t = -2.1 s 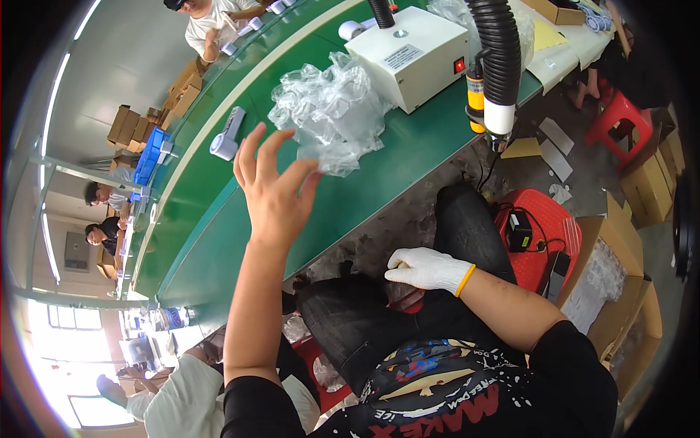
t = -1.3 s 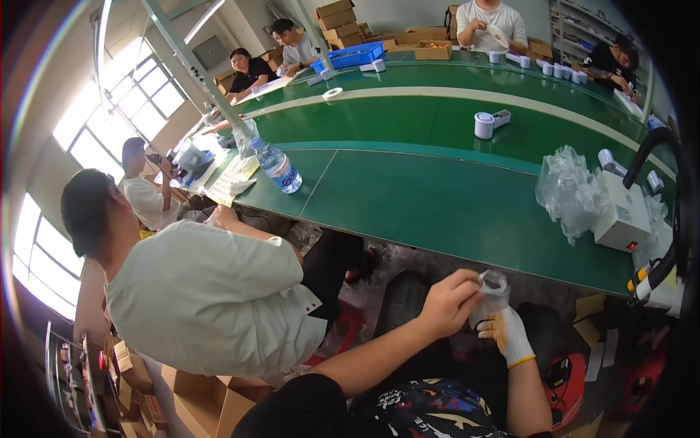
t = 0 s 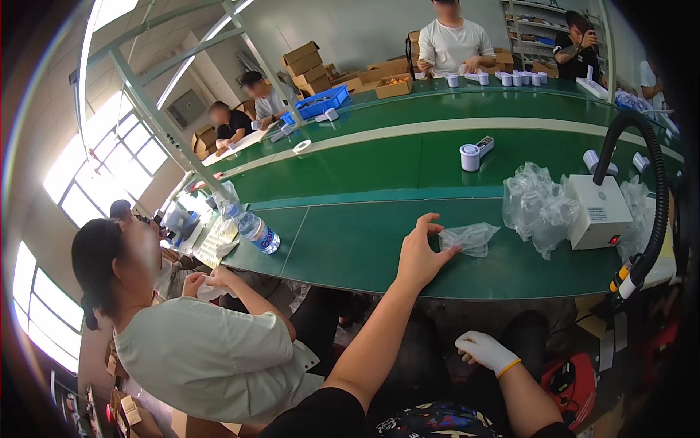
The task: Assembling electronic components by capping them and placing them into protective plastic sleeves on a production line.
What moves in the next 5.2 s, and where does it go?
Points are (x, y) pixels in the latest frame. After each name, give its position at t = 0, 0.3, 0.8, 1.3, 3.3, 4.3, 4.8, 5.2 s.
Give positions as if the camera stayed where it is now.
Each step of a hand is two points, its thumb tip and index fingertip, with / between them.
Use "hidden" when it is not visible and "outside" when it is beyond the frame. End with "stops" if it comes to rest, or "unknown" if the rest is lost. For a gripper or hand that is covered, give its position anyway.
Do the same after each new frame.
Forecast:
left hand: (454, 245)/(443, 228) (449, 252)/(447, 228) (427, 244)/(433, 209) (442, 140)/(404, 76) unknown
right hand: (458, 343)/(458, 347) (470, 345)/(469, 348) (467, 345)/(466, 348) (477, 344)/(475, 350) (474, 342)/(472, 352) (471, 339)/(469, 349) (468, 339)/(470, 344) (503, 353)/(514, 346)

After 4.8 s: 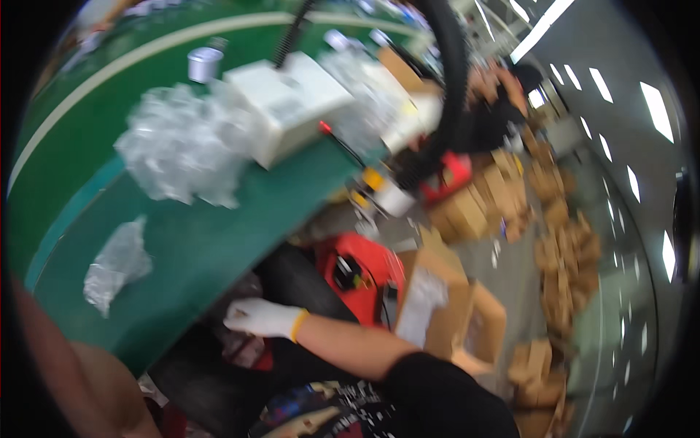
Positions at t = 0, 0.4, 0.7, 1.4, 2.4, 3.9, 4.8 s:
right hand: (229, 326)/(236, 325) (272, 315)/(275, 298) (281, 320)/(284, 303) (285, 331)/(284, 314) (223, 302)/(220, 278) (244, 291)/(238, 272) (240, 296)/(239, 279)

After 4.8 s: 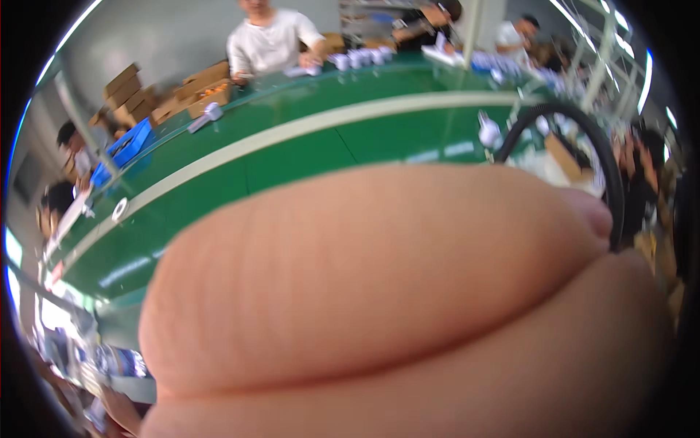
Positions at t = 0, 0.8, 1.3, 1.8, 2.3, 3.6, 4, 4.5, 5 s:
left hand: (267, 312)/(286, 349) (267, 316)/(290, 359) (269, 321)/(289, 368) (228, 335)/(261, 386) (189, 363)/(236, 415) (196, 357)/(146, 382) (203, 383)/(113, 399) (264, 409)/(112, 429) unknown
right hand: (420, 341)/(421, 328) (418, 340)/(419, 327) (419, 341)/(421, 328) (419, 340)/(421, 327) (419, 341)/(421, 328) (417, 341)/(419, 328) (417, 337)/(417, 322) (421, 338)/(421, 323) (431, 341)/(438, 326)

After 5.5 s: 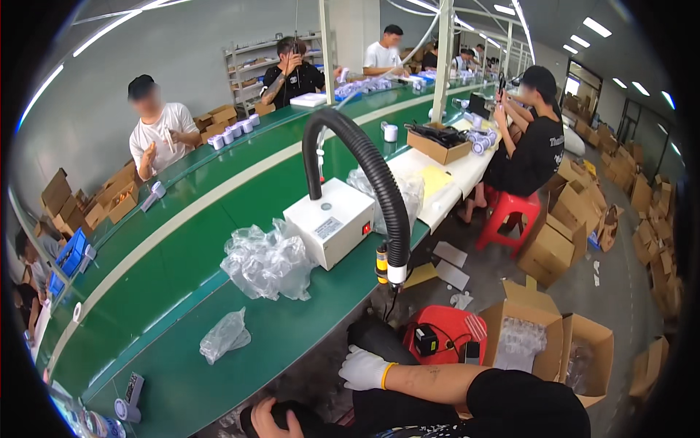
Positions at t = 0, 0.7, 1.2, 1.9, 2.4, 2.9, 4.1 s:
clear plastic bag: (224, 336) (224, 336) (282, 373) (323, 415) (317, 435) (310, 436) hidden
transparent plastic cover: (222, 338) (222, 338) (277, 376) (328, 413) (322, 432) (330, 436) (392, 324)
left hand: (282, 412)/(270, 401) (239, 399)/(244, 396) (270, 385)/(254, 364) (324, 417)/(317, 401) (313, 414)/(315, 409) (304, 411)/(303, 411) (132, 405)/(107, 409)
right hand: (347, 385)/(353, 375) (333, 389)/(339, 382) (342, 374)/(332, 366) (326, 425)/(313, 397) outside/(307, 422) outside/(312, 436) (394, 320)/(376, 313)

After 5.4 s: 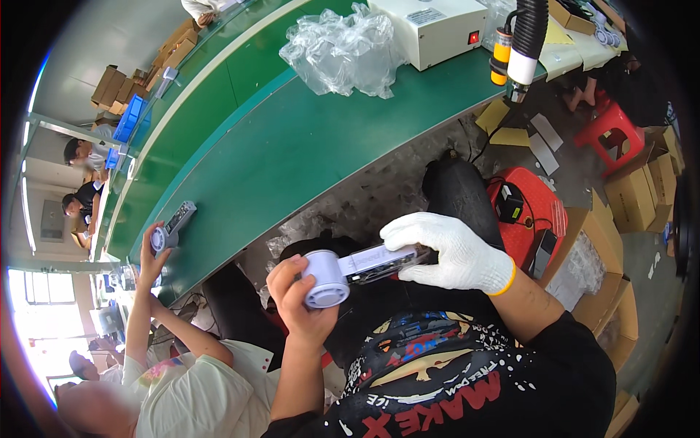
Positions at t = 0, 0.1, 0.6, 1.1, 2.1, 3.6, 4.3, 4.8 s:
transparent plastic cover: (400, 260) (396, 267) (393, 280) (364, 274) hidden (301, 12) stops
lavender handheld fan: (348, 270) (354, 271) (355, 280) (337, 271) (209, 104) (287, 19) stops
lavender handheld fan: (171, 229) (171, 229) (171, 229) (171, 229) (171, 229) (171, 229) (179, 222) (284, 239)
transparent plastic cover: hidden hidden hidden hidden hidden (367, 261) (483, 165) (402, 216)
left hand: (339, 279)/(307, 274) (344, 278)/(317, 281) (344, 280)/(313, 298) (316, 255)/(303, 237) (193, 109)/(190, 126) (378, 278)/(376, 259) (178, 238)/(159, 228) (280, 257)/(235, 240)
right hand: (407, 273)/(393, 242) (404, 276)/(388, 245) (402, 284)/(385, 246) (336, 306)/(345, 309) (354, 236)/(349, 239) (366, 274)/(351, 238) (490, 164)/(473, 135) (420, 224)/(422, 196)

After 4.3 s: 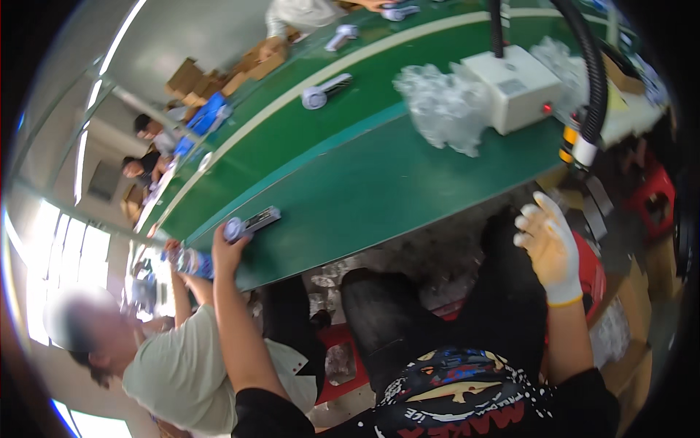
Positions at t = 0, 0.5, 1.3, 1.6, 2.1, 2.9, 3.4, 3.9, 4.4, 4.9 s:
lavender handheld fan: (249, 224) (366, 262) (401, 288) (425, 297) (429, 300) (412, 283) (421, 273) (293, 116) (338, 90) (338, 90)
transparent plastic cover: (540, 224) (470, 261) (449, 303) (447, 307) (448, 309) (421, 301) (427, 285) hidden hidden hidden
left hand: (244, 239)/(225, 224) (352, 279)/(313, 254) (371, 297)/(350, 285) (395, 303)/(382, 305) (409, 311)/(384, 294) (397, 272)/(381, 251) (406, 274)/(388, 248) (282, 112)/(278, 126) (395, 123)/(404, 113) (413, 282)/(405, 270)
right hand: (547, 225)/(535, 197) (482, 270)/(489, 246) (466, 289)/(454, 281) (452, 321)/(444, 283) (449, 321)/(444, 293) (403, 316)/(400, 328) (410, 298)/(400, 312) (412, 278)/(401, 289) (413, 287)/(413, 295) (443, 253)/(425, 255)

